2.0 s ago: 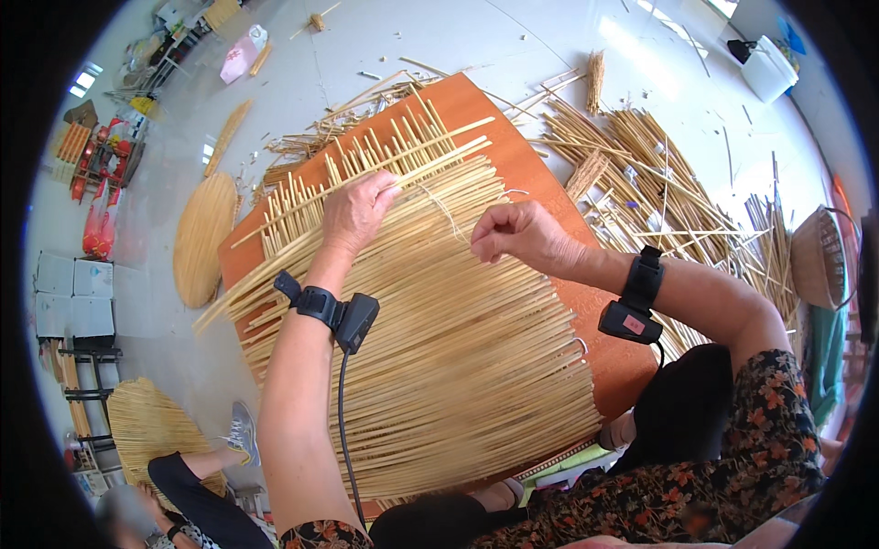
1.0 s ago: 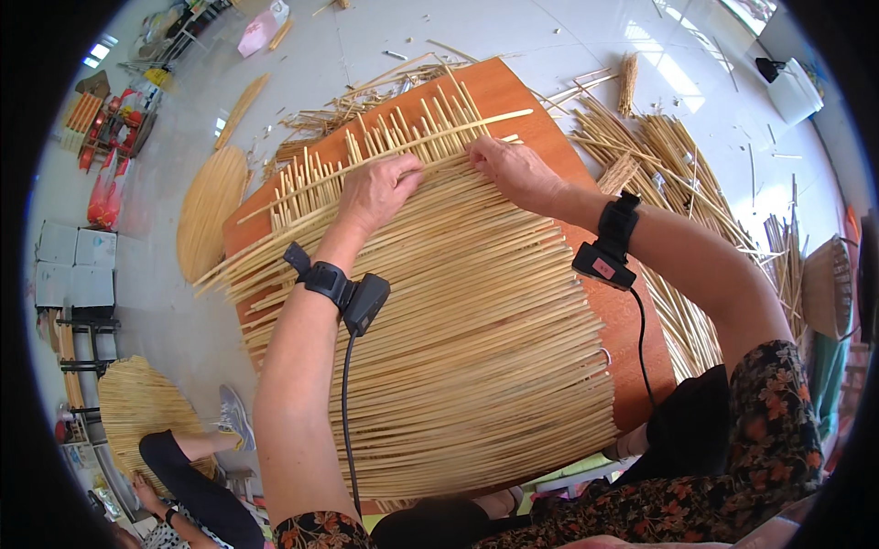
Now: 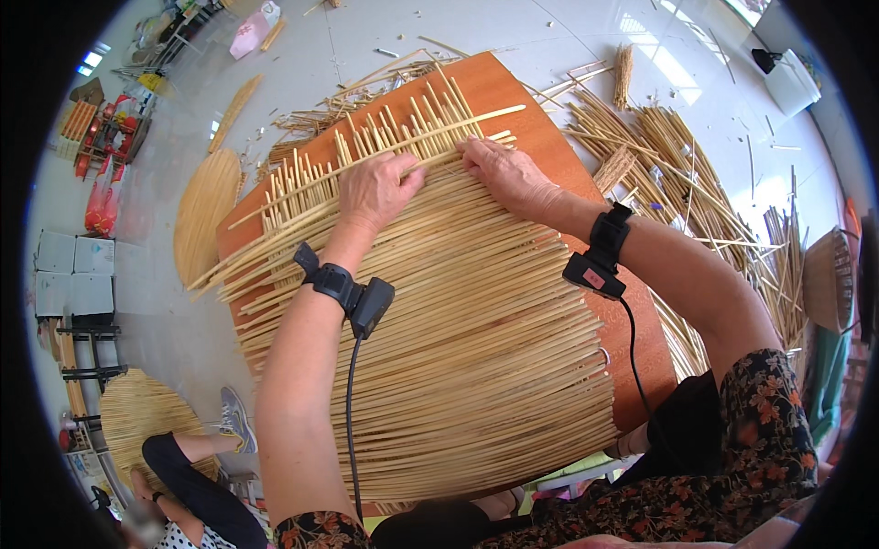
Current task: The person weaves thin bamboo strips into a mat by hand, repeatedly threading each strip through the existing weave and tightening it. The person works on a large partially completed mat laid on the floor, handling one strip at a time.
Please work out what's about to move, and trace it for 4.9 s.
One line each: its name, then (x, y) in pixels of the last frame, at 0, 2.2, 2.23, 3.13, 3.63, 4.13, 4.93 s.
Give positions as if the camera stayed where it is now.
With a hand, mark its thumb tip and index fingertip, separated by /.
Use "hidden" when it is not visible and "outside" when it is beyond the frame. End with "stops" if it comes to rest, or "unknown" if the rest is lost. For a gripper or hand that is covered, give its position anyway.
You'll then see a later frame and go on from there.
pair of long bamboo strips: (346, 202) (369, 272) (369, 272) (371, 269) (373, 278) (378, 284) (386, 290)
needle with white thread: (459, 150) (466, 216) (466, 216) (457, 210) (460, 215) (460, 218) (468, 231)
left hand: (419, 172)/(411, 169) (422, 221)/(404, 206) (421, 220)/(403, 205) (420, 217)/(402, 203) (431, 223)/(415, 211) (436, 225)/(418, 216) (446, 225)/(428, 215)
right hand: (470, 169)/(462, 152) (474, 230)/(482, 238) (473, 230)/(481, 239) (467, 230)/(466, 232) (471, 228)/(468, 238) (472, 230)/(467, 241) (477, 237)/(473, 246)

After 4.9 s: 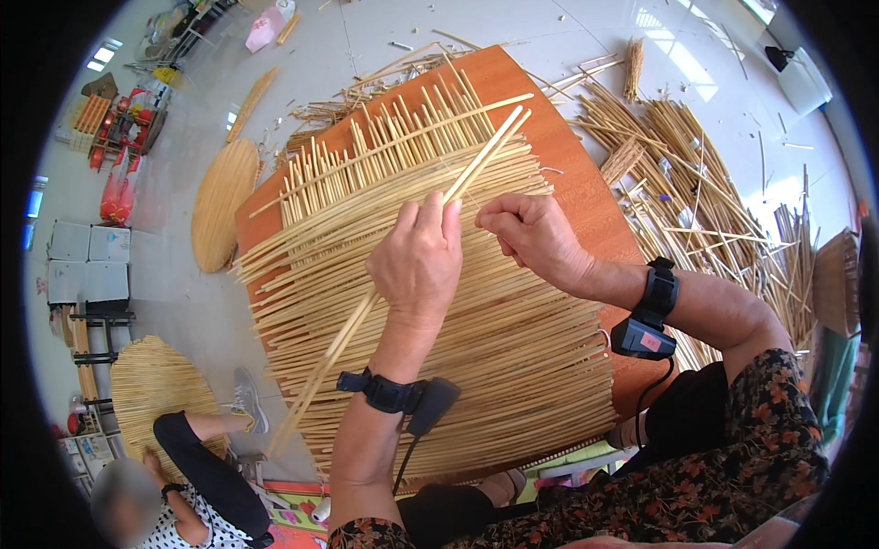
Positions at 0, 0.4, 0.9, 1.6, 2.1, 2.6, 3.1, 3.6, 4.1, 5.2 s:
pair of long bamboo strips: (396, 266) (341, 262) (336, 353) (418, 410) (377, 353) (375, 330) (381, 316) (364, 279) (354, 276) (378, 271)
needle with white thread: (474, 213) (456, 194) (455, 183) (485, 218) (495, 246) (489, 238) (479, 208) (493, 226) stops
left hand: (453, 206)/(437, 197) (401, 203)/(387, 204) (413, 293)/(388, 271) (511, 404)/(480, 379) (387, 329)/(409, 302) (392, 296)/(406, 278) (395, 292)/(407, 273) (337, 298)/(359, 280) (313, 297)/(337, 288) (285, 303)/(305, 282)
right hand: (482, 218)/(479, 227) (464, 232)/(466, 244) (485, 225)/(470, 223) (559, 271)/(542, 272) (568, 224)/(553, 232) (559, 212)/(539, 215) (556, 203)/(542, 208) (598, 158)/(585, 165) stops

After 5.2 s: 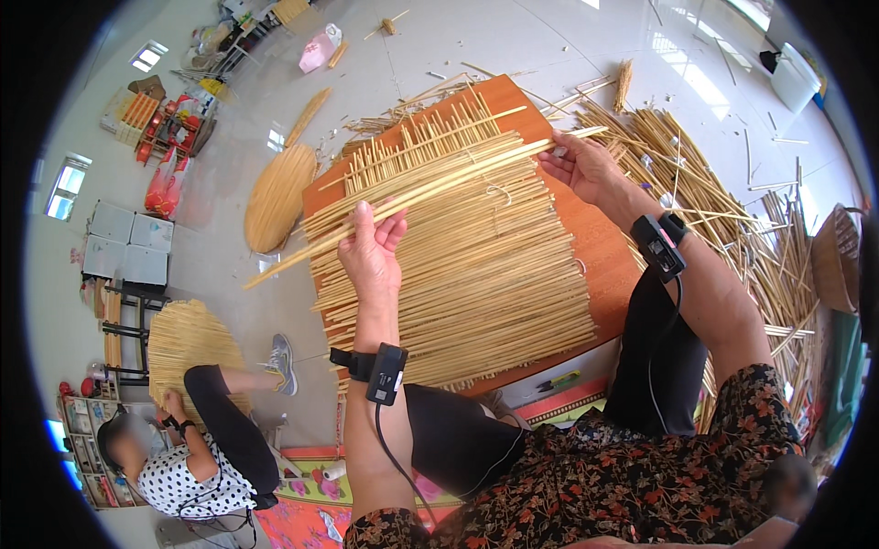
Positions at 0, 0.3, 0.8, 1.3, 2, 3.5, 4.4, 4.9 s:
pair of long bamboo strips: (418, 196) (415, 198) (412, 198) (415, 194) (402, 201) (423, 218) (424, 240) (397, 248)
left hand: (360, 205)/(372, 201) (360, 205)/(372, 203) (369, 204)/(376, 200) (366, 203)/(374, 207) (353, 209)/(364, 207) (466, 207)/(456, 183) (488, 206)/(483, 189) (452, 202)/(449, 190)
right hand: (553, 132)/(550, 142) (551, 134)/(549, 140) (552, 134)/(549, 141) (551, 131)/(543, 137) (553, 136)/(546, 141) (522, 152)/(518, 159) (507, 175)/(504, 184) (508, 214)/(502, 213)

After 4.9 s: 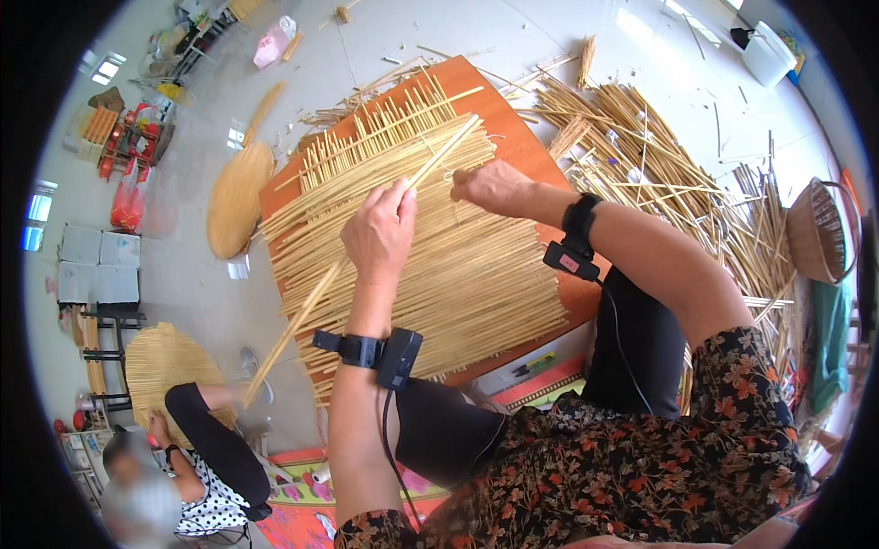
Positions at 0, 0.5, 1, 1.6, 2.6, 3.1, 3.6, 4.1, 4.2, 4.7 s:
pair of long bamboo strips: (354, 247) (344, 210) (354, 168) (358, 162) (372, 188) (382, 190) stops
needle with white thread: (450, 185) (445, 174) (435, 149) (430, 143) stops
left hand: (408, 194)/(404, 183) (390, 166)/(388, 158) (410, 143)/(407, 138) (409, 141)/(407, 135) (415, 151)/(411, 143) (417, 156)/(410, 150) unknown
right hand: (469, 200)/(462, 200) (459, 216)/(458, 208) (445, 162)/(446, 156) (441, 150)/(445, 149) (435, 152)/(438, 160) stops

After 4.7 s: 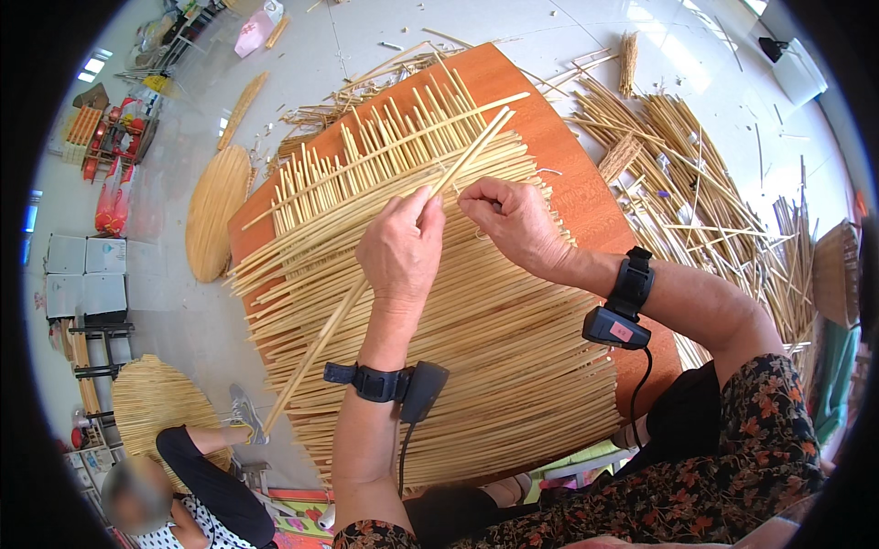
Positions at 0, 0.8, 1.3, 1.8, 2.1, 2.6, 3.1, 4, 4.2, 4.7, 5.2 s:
pair of long bamboo strips: (385, 253) (389, 271) (356, 269) (372, 273) (376, 273) (380, 270) (378, 274) (387, 274) (387, 277) (395, 282) (387, 274)
needle with white thread: (457, 196) (457, 192) (453, 190) (462, 196) (461, 194) (462, 191) (461, 194) (468, 207) (470, 211) (475, 218) (462, 196)
left hand: (436, 201)/(427, 188) (448, 211)/(439, 199) (419, 189)/(411, 179) (433, 199)/(422, 190) (435, 199)/(425, 200) (441, 200)/(427, 189) (437, 198)/(429, 195) (441, 204)/(430, 194) (443, 204)/(432, 198) (450, 208)/(441, 202) (452, 201)/(439, 189)
right hand: (463, 204)/(466, 206) (467, 205)/(470, 209) (467, 196)/(474, 198) (474, 197)/(477, 200) (473, 193)/(475, 199) (470, 192)/(476, 196) (472, 195)/(472, 200) (470, 198)/(470, 207) (473, 198)/(471, 205) (475, 203)/(472, 209) (463, 181)/(463, 198)

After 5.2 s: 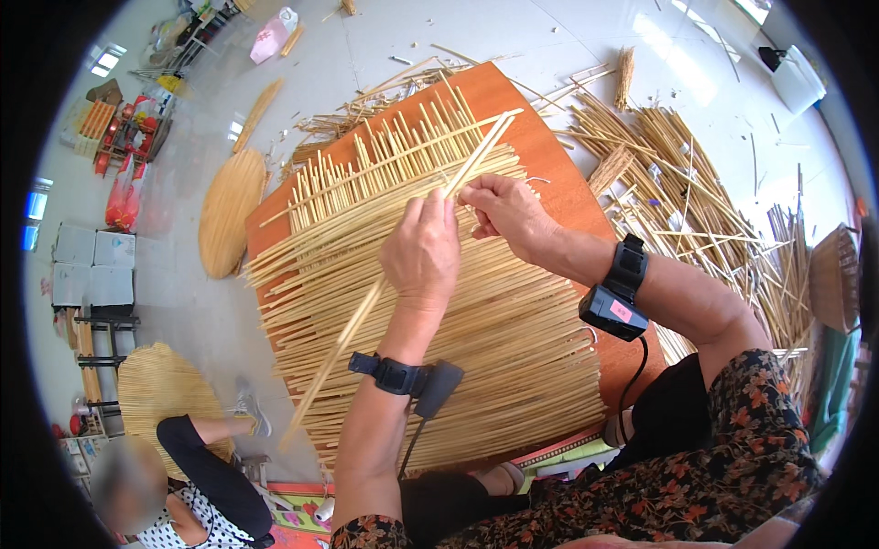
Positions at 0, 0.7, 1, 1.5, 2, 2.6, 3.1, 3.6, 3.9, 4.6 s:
pair of long bamboo strips: (393, 266) (394, 283) (393, 283) (389, 279) (394, 284) (397, 286) (400, 286) (374, 261) (353, 237) (348, 211)
needle with white thread: (460, 200) (458, 194) (458, 194) (456, 189) (458, 194) (458, 196) (459, 197) (465, 212) (465, 210) (472, 186)
left hand: (451, 204)/(440, 193) (453, 219)/(449, 199) (454, 216)/(449, 201) (453, 211)/(445, 196) (457, 219)/(453, 202) (458, 219)/(453, 204) (460, 223)/(457, 208) (449, 204)/(443, 195) (438, 196)/(434, 188) (440, 167)/(438, 161)
right hand: (461, 187)/(461, 202) (466, 183)/(464, 205) (466, 176)/(466, 202) (460, 177)/(467, 214) (464, 188)/(462, 212) (465, 189)/(464, 212) (465, 189)/(463, 202) (448, 184)/(455, 177) (438, 175)/(444, 173) (439, 141)/(450, 138)

